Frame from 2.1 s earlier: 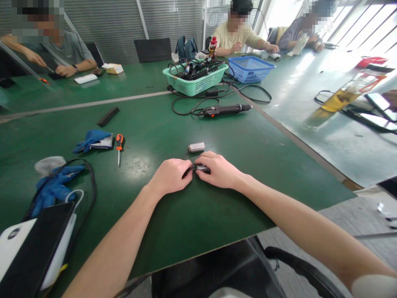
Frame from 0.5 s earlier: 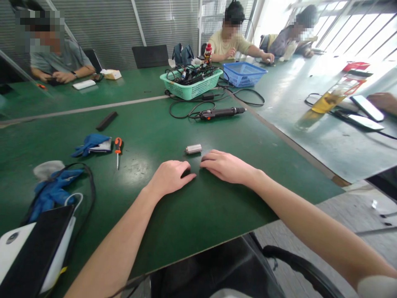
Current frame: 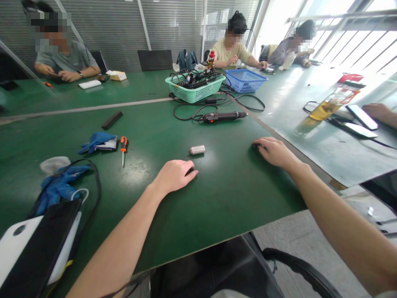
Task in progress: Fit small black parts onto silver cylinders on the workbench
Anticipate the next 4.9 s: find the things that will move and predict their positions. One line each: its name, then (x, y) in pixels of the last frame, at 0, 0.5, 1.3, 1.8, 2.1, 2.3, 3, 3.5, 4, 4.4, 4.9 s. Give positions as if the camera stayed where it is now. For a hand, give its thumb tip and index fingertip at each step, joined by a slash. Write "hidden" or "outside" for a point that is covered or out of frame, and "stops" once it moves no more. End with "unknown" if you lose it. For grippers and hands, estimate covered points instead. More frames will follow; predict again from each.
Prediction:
silver cylinder with black end: hidden (259, 145) (256, 133) (256, 133) (256, 133) (256, 133) (250, 133) (252, 138) (257, 136) stops
silver cylinder with black end: (197, 151) (197, 151) (194, 151) (198, 161) (198, 163) stops
left hand: (196, 172)/(192, 172) (194, 172)/(191, 172) (192, 171)/(189, 171) (189, 166)/(187, 163) (192, 166)/(189, 164) (194, 165)/(192, 160) (194, 167)/(193, 160) (194, 166)/(193, 160) (194, 167)/(192, 161) (191, 167)/(193, 160) (192, 166)/(191, 166)
right hand: (259, 147)/(252, 144) (258, 149)/(254, 138) (196, 155)/(190, 148) (203, 163)/(195, 158) (204, 164)/(196, 159) (202, 164)/(195, 158) (249, 137)/(245, 133) (252, 141)/(249, 133) (205, 155)/(201, 148) (198, 166)/(194, 160) (199, 167)/(195, 162)

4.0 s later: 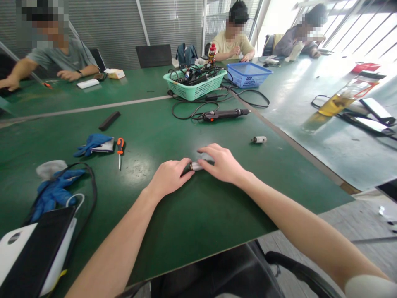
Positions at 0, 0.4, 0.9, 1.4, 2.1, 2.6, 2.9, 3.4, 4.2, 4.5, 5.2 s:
left hand: (191, 172)/(190, 165) (188, 173)/(190, 165) (189, 172)/(188, 171) (190, 172)/(188, 171) (189, 172)/(188, 172) (189, 172)/(188, 172) (189, 172)/(188, 171) (189, 172)/(188, 172) (189, 172)/(188, 173) stops
right hand: (203, 160)/(198, 152) (195, 172)/(191, 165) stops

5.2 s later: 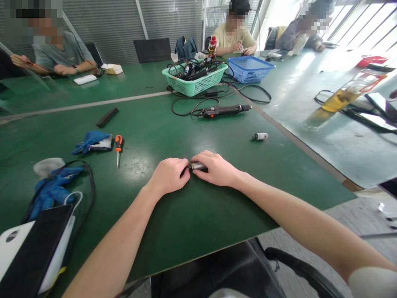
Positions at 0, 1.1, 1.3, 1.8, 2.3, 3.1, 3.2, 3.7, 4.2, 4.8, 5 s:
silver cylinder with black end: (197, 166) (197, 166) (197, 166) (198, 166) (198, 166) (194, 162) (194, 161) (212, 135) hidden hidden hidden
right hand: (196, 171)/(191, 165) (196, 171)/(192, 165) (196, 171)/(191, 165) (196, 171)/(191, 165) (196, 171)/(191, 165) (197, 171)/(189, 170) (198, 170)/(190, 171) (216, 136)/(210, 137) (256, 130)/(249, 131) (192, 162)/(186, 163) (190, 163)/(182, 161)

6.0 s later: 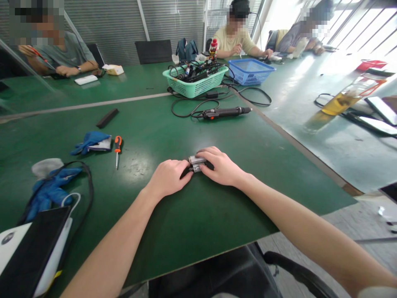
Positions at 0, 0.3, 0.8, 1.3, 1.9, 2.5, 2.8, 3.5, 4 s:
silver cylinder with black end: (196, 168) (196, 168) (200, 168) (201, 173) stops
left hand: (190, 172)/(188, 169) (190, 172)/(188, 168) (189, 172)/(193, 159) (191, 175)/(195, 158) (192, 177)/(190, 174) (192, 177)/(191, 178) (194, 178)/(192, 179) stops
right hand: (203, 167)/(195, 159) (202, 167)/(196, 159) (201, 172)/(196, 165) (202, 177)/(199, 171) (201, 177)/(200, 172) (200, 180)/(198, 174) stops

